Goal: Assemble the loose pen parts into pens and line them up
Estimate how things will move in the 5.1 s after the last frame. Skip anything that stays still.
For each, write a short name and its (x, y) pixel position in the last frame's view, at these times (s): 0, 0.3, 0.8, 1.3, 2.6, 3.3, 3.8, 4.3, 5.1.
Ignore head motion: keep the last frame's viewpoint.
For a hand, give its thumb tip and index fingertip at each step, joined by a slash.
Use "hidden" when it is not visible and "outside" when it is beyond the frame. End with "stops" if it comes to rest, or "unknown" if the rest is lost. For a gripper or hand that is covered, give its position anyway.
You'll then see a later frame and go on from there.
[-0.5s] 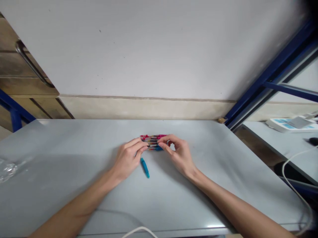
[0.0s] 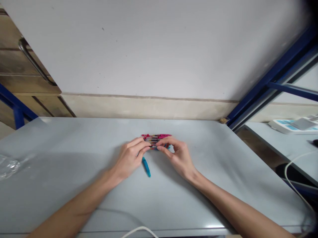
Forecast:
clear pen barrel with pink end: (139, 148) (136, 153) (132, 151) (132, 149) (133, 151) (134, 151) (138, 151) (142, 148) (144, 151)
blue pen cap: (147, 167) (147, 167) (146, 165) (159, 142) (158, 147) (157, 146) (157, 151) stops
left hand: (147, 147)/(152, 147) (152, 153)/(153, 156) (149, 148)/(149, 151) (146, 146)/(149, 146) (149, 149)/(151, 150) (148, 149)/(152, 149) (151, 156)/(160, 139) (145, 153)/(162, 138) (149, 148)/(150, 148)
right hand: (158, 146)/(157, 145) (154, 149)/(157, 154) (147, 170)/(150, 168) (165, 137)/(161, 139) (162, 138)/(162, 145) (161, 140)/(161, 143) (156, 152)/(152, 151) (159, 143)/(163, 156) (162, 142)/(168, 153)

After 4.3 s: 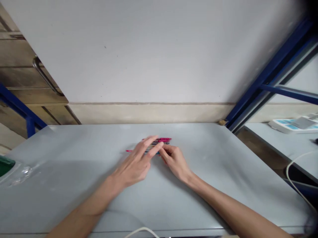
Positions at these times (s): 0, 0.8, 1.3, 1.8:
clear pen barrel with pink end: (143, 151) (145, 154) (151, 159) (151, 158)
blue pen cap: (158, 154) (159, 153) (164, 158) (163, 157)
left hand: (145, 156)/(160, 141) (149, 152)/(150, 152) (152, 160)/(155, 160) (147, 146)/(150, 135)
right hand: (159, 146)/(163, 159) (160, 145)/(167, 155) (167, 140)/(174, 151) (167, 138)/(165, 127)

